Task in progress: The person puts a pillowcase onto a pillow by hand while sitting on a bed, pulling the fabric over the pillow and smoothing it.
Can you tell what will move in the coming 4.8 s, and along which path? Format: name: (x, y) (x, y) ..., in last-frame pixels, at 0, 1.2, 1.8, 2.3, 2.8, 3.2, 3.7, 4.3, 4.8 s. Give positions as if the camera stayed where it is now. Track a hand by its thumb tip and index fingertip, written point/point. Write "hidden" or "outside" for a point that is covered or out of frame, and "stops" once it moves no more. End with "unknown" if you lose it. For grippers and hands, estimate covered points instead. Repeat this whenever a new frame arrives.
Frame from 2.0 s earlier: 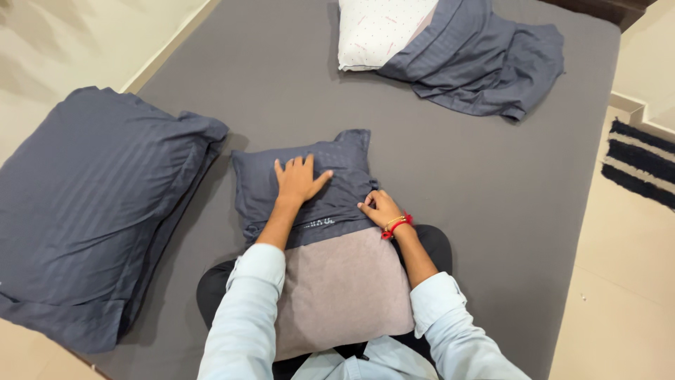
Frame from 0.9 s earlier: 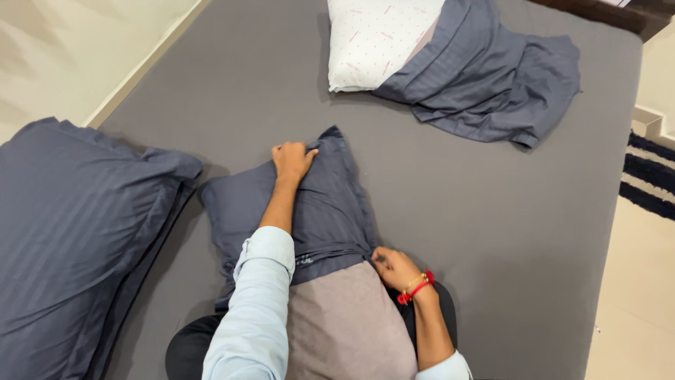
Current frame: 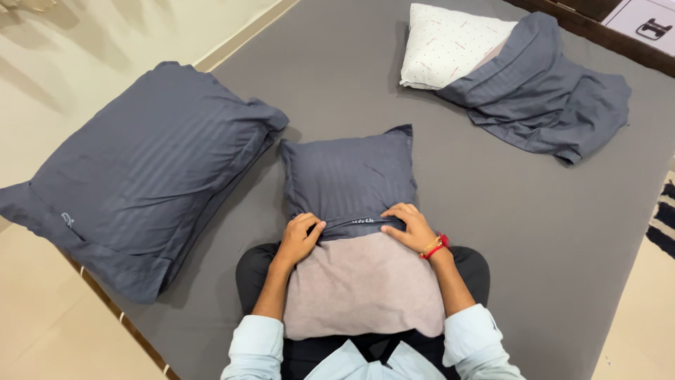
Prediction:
dark grey striped pillowcase: (350, 182) (347, 189) (344, 187) (341, 189) (340, 190) (343, 192) (341, 189) (342, 190) (323, 134)
pinkish-beige pillow: (361, 277) (354, 287) (351, 287) (348, 288) (348, 289) (351, 289) (353, 286) (352, 286) (313, 262)
left hand: (324, 222)/(319, 224) (310, 220)/(310, 218) (313, 225)/(313, 218) (313, 229)/(315, 219) (318, 232)/(317, 228) (314, 222)/(313, 219) (309, 221)/(305, 219) (309, 216)/(290, 205) (317, 179)/(308, 146)
right hand: (386, 226)/(387, 217) (344, 236)/(347, 233) (341, 229)/(342, 228) (339, 228)/(342, 228) (343, 236)/(350, 226) (361, 237)/(367, 233) (379, 232)/(398, 238) (379, 227)/(394, 208) (355, 190)/(363, 174)

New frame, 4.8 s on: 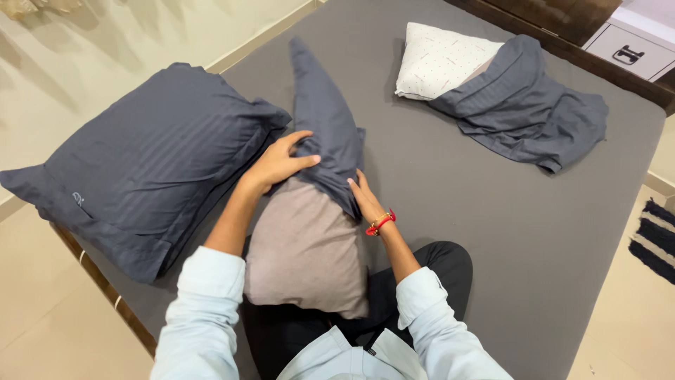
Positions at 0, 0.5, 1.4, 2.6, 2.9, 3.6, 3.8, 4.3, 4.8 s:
dark grey striped pillowcase: (325, 127) (382, 152) (359, 169) (347, 181) (351, 180) (348, 181) stops
pinkish-beige pillow: (308, 243) (395, 252) (366, 256) (350, 276) stops
left hand: (316, 161)/(311, 134) (377, 205)/(375, 166) (319, 208)/(315, 199) (313, 224)/(308, 228) (314, 211)/(312, 202) (311, 206)/(305, 208) (310, 211)/(305, 217) (308, 214)/(304, 217) (311, 211)/(306, 199)
right hand: (351, 181)/(359, 169) (420, 165)/(420, 161) (413, 212)/(411, 188) (353, 232)/(358, 202) (334, 208)/(339, 206) (336, 207)/(339, 208) (335, 203)/(340, 204) (335, 207)/(340, 206) (335, 214)/(339, 211)

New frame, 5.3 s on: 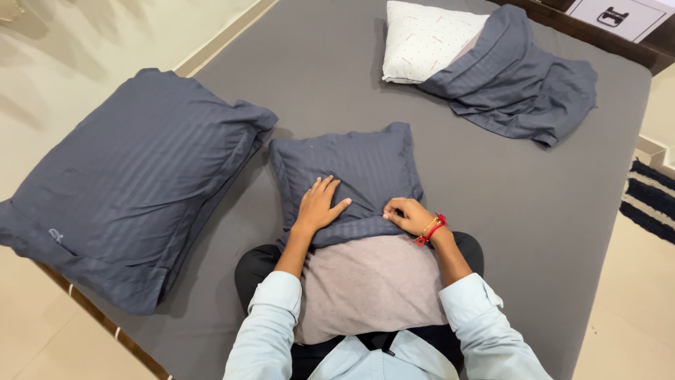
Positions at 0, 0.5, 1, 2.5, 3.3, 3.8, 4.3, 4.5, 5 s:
dark grey striped pillowcase: (348, 185) (348, 187) (343, 176) (339, 188) (343, 188) (347, 189) (333, 186) (340, 189) (347, 190)
pinkish-beige pillow: (367, 281) (368, 280) (359, 263) (377, 272) (354, 286) (357, 279) (378, 274) (379, 278) (370, 282)
left hand: (348, 203)/(337, 182) (339, 206)/(317, 182) (310, 202)/(286, 175) (310, 197)/(302, 187) (306, 196)/(299, 190) (318, 184)/(317, 156) (398, 192)/(398, 192) (392, 187)/(392, 187) (392, 197)/(400, 187)
right hand: (384, 217)/(387, 216) (399, 205)/(405, 207) (391, 198)/(401, 187) (320, 268)/(315, 254) (379, 244)/(381, 236) (403, 227)/(404, 215) (405, 227)/(406, 213) (418, 240)/(412, 226) (420, 272)/(423, 257)

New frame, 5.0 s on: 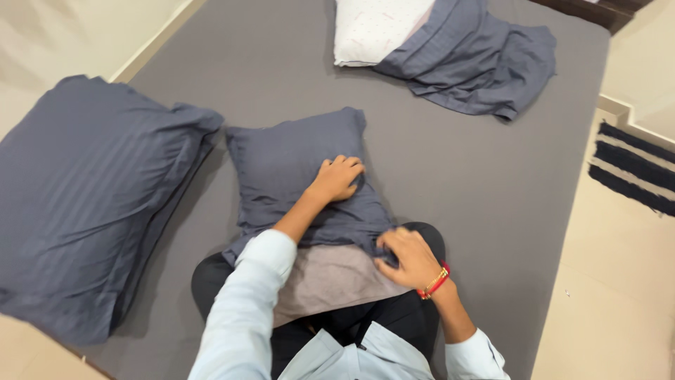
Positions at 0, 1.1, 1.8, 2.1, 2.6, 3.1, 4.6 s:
dark grey striped pillowcase: (301, 185) (294, 199) (291, 196) (292, 197) (296, 195) stops
pinkish-beige pillow: (333, 277) (313, 296) (315, 295) (312, 298) (345, 290) (350, 289) (344, 279)
left hand: (353, 185)/(359, 174) (256, 255)/(252, 244) (252, 248)/(247, 247) (261, 224)/(253, 212) (266, 204)/(244, 178) (265, 206)/(241, 177) (363, 199)/(369, 198)
right hand: (380, 264)/(382, 247) (317, 243)/(322, 240) (288, 249)/(292, 247) (264, 278)/(265, 259) (252, 303)/(248, 298) (243, 325)/(233, 318) (377, 226)/(372, 217)

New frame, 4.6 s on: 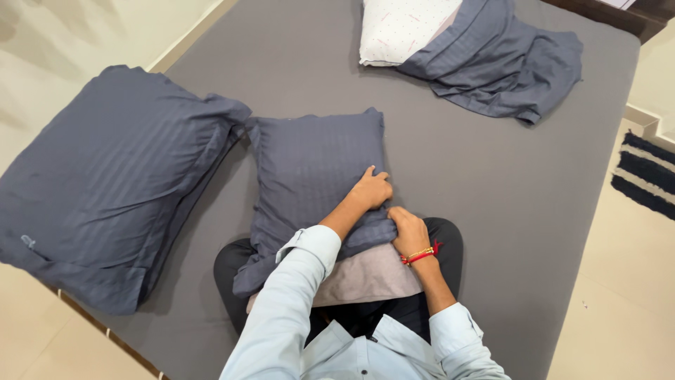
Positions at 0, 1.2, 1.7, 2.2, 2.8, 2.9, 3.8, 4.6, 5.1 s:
dark grey striped pillowcase: (319, 190) (340, 187) (335, 198) (335, 183) (327, 194) (329, 194) (323, 201) (323, 191) (325, 190)
pinkish-beige pillow: (359, 274) (338, 280) (325, 290) (306, 258) (298, 278) (296, 279) (302, 293) (303, 288) (305, 293)
left hand: (381, 199)/(386, 199) (371, 163)/(379, 156) (292, 201)/(268, 188) (301, 178)/(275, 152) (276, 270)/(277, 250) (276, 265)/(280, 249) (295, 226)/(290, 213) (297, 206)/(296, 204) (302, 214)/(302, 212)
right hand: (394, 225)/(389, 215) (445, 258)/(448, 238) (382, 266)/(380, 259) (344, 250)/(343, 228) (298, 266)/(298, 252) (292, 264)/(291, 243) (357, 209)/(360, 193) (333, 205)/(337, 187) (330, 199)/(335, 202)

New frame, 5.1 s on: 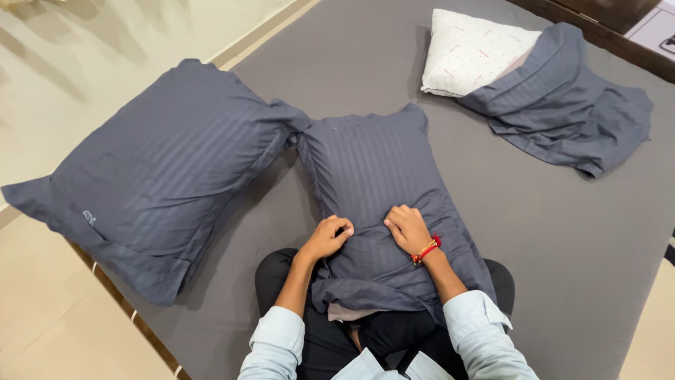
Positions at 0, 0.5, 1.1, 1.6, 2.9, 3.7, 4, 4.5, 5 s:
left hand: (352, 231)/(351, 229) (344, 229)/(343, 225) (330, 228)/(332, 221) (335, 227)/(334, 223) (356, 226)/(350, 216) (357, 220)/(354, 221) (357, 230)/(352, 231) (359, 233)/(354, 231) (333, 232)/(334, 225)
right hand: (385, 221)/(389, 225) (388, 215)/(391, 218) (391, 215)/(393, 217) (386, 226)/(392, 228) (429, 214)/(438, 210) (450, 211)/(454, 213) (420, 224)/(420, 212) (423, 213)/(426, 214) (430, 212)/(432, 217)

